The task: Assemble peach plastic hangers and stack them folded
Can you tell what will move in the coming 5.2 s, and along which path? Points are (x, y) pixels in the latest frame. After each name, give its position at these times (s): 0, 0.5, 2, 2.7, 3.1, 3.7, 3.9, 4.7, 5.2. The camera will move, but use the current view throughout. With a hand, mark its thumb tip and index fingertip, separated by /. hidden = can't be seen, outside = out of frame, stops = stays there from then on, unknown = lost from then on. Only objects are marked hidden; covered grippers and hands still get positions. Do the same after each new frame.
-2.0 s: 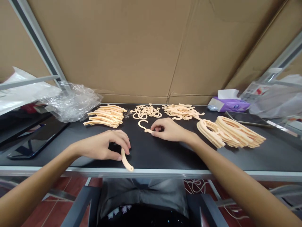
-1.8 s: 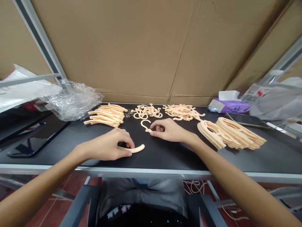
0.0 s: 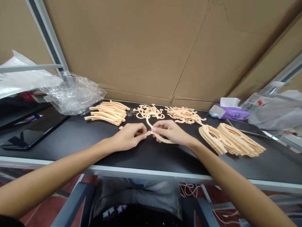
peach hanger hook with attached arm: (156, 135) (156, 135) (154, 136) (152, 134) (151, 133) (153, 135) (152, 133) (153, 131) (150, 132)
right hand: (150, 130)/(152, 134) (150, 131)/(153, 135) (151, 135)/(155, 142) (148, 134)/(154, 140) (150, 134)/(157, 143) (149, 138)/(156, 143) (150, 136)/(148, 133) (151, 131)/(155, 137) (150, 133)/(154, 138)

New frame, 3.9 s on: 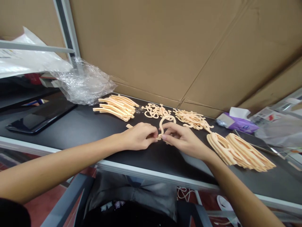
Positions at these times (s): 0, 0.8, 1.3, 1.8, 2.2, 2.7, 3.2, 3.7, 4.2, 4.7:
curved peach hanger arm: (143, 133) (143, 133) (143, 132) (143, 133) (142, 134) (142, 133) (141, 130) (150, 130) (149, 132) (140, 131)
left hand: (156, 140)/(155, 141) (155, 138)/(154, 139) (154, 139)/(154, 141) (156, 139)/(153, 141) (155, 139)/(153, 141) (157, 137)/(157, 137) (155, 130)/(152, 135) (154, 131)/(150, 134) (149, 133)/(151, 133) (126, 139)/(125, 119)
right hand: (162, 136)/(158, 133) (162, 132)/(165, 138) (160, 133)/(164, 139) (160, 134)/(161, 138) (159, 133)/(162, 139) (161, 132)/(164, 141) (161, 133)/(161, 136) (162, 134)/(163, 137) (160, 133)/(161, 136) (186, 147)/(186, 133)

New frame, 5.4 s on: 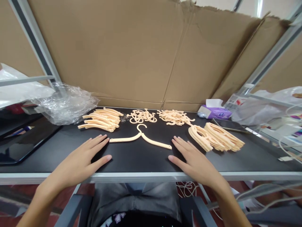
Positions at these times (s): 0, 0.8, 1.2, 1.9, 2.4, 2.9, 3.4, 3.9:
peach hanger hook with attached arm: (147, 139) (147, 139) (147, 139) (147, 139) (147, 139) (139, 132) (139, 134) (133, 139)
curved peach hanger arm: (126, 140) (126, 140) (126, 140) (126, 140) (124, 139) (122, 139) (122, 140) (115, 139)
notched peach hanger end piece: hidden hidden (169, 123) (163, 118) (165, 112) (160, 117) stops
left hand: (111, 158)/(109, 139) (109, 159)/(109, 140) (110, 159)/(109, 141) (109, 159)/(109, 140) (144, 147)/(144, 139) (161, 142)/(163, 143) (163, 147)/(163, 149) (161, 143)/(159, 145)
right hand: (169, 157)/(171, 140) (177, 147)/(172, 140) (173, 126)/(171, 126) (164, 120)/(163, 121) (165, 112)/(164, 115) (157, 118)/(157, 119) (158, 116)/(159, 125) (157, 119)/(158, 123)

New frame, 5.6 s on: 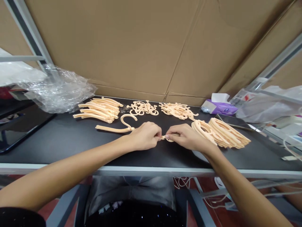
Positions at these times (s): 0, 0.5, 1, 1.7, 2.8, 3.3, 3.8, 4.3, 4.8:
peach hanger hook with attached arm: (132, 129) (133, 129) (132, 128) (132, 127) (131, 127) (130, 124) (138, 132) (140, 131) (142, 132)
curved peach hanger arm: (114, 131) (114, 131) (113, 132) (114, 130) (113, 128) (111, 131) (115, 131) (119, 132) (120, 134)
notched peach hanger end piece: (170, 140) (168, 139) (166, 139) (164, 138) (163, 137) (166, 137) (177, 138) (180, 138) (182, 137)
notched peach hanger end piece: hidden hidden hidden hidden hidden hidden hidden (174, 110) (168, 101)
left hand: (157, 137)/(159, 140) (156, 137)/(159, 140) (155, 137)/(159, 140) (155, 137)/(158, 141) (158, 136)/(159, 138) (157, 132)/(158, 132) (119, 130)/(116, 126) (126, 134)/(123, 134) (126, 135)/(124, 136)
right hand: (166, 135)/(167, 140) (167, 136)/(166, 140) (170, 136)/(172, 143) (171, 138)/(169, 143) (168, 137)/(166, 141) (166, 135)/(162, 136) (171, 112)/(174, 112) (173, 113)/(174, 114) (169, 108)/(168, 110)

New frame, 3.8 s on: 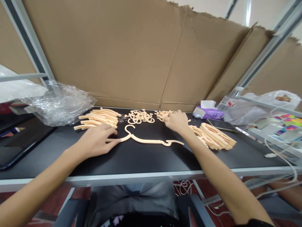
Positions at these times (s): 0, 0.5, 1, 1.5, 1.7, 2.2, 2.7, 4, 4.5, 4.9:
peach hanger hook with attached arm: (137, 139) (139, 138) (141, 139) (142, 140) (143, 141) (142, 139) (145, 140) stops
curved peach hanger arm: (116, 140) (120, 141) (121, 143) (115, 146) (113, 147) (117, 146) (123, 143) stops
notched peach hanger end piece: (172, 143) (175, 143) (177, 142) (174, 143) (173, 143) (176, 144) (171, 130) (170, 132) (168, 129) (167, 128)
notched peach hanger end piece: hidden (169, 117) (163, 110) (114, 121) (106, 119) (108, 128) (102, 144) (103, 149) stops
left hand: (119, 138)/(116, 135) (126, 142)/(123, 142) (127, 143)/(125, 144) (116, 125)/(118, 124) (109, 119)/(109, 125) (112, 131)/(109, 133) (103, 144)/(103, 147) (103, 149)/(101, 153) (105, 149)/(103, 154) (104, 149)/(104, 154)
right hand: (167, 119)/(169, 118) (168, 120)/(169, 121) (164, 116)/(163, 118) (114, 133)/(116, 138) (109, 139)/(110, 141) (108, 148)/(110, 150) (109, 147)/(112, 147) (110, 148)/(111, 152) stops

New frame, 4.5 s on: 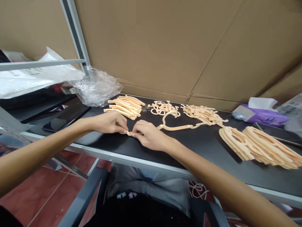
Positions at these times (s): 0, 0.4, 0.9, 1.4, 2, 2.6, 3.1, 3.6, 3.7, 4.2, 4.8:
peach hanger hook with attached arm: (170, 129) (170, 129) (170, 129) (171, 131) (172, 132) (173, 136) (172, 133) (173, 134) (172, 134) (172, 134) (169, 131)
notched peach hanger end piece: (202, 124) (200, 123) (201, 123) (204, 128) (204, 128) (209, 134) (204, 129) (208, 131) (207, 131) (210, 132) (207, 142)
left hand: (128, 133)/(127, 137) (127, 132)/(127, 137) (124, 132)/(124, 136) (125, 133)/(122, 138) (125, 132)/(123, 137) (121, 138)/(121, 143) (124, 135)/(120, 141) (130, 135)/(124, 141) (131, 135)/(124, 141) (127, 133)/(129, 130) (124, 132)/(127, 131)
right hand: (133, 134)/(134, 138) (133, 133)/(134, 138) (133, 133)/(134, 137) (134, 133)/(134, 137) (133, 134)/(134, 138) (134, 134)/(134, 141) (133, 135)/(135, 141) (138, 136)/(136, 139) (138, 136)/(136, 139) (135, 130)/(135, 132) (185, 128)/(182, 126)

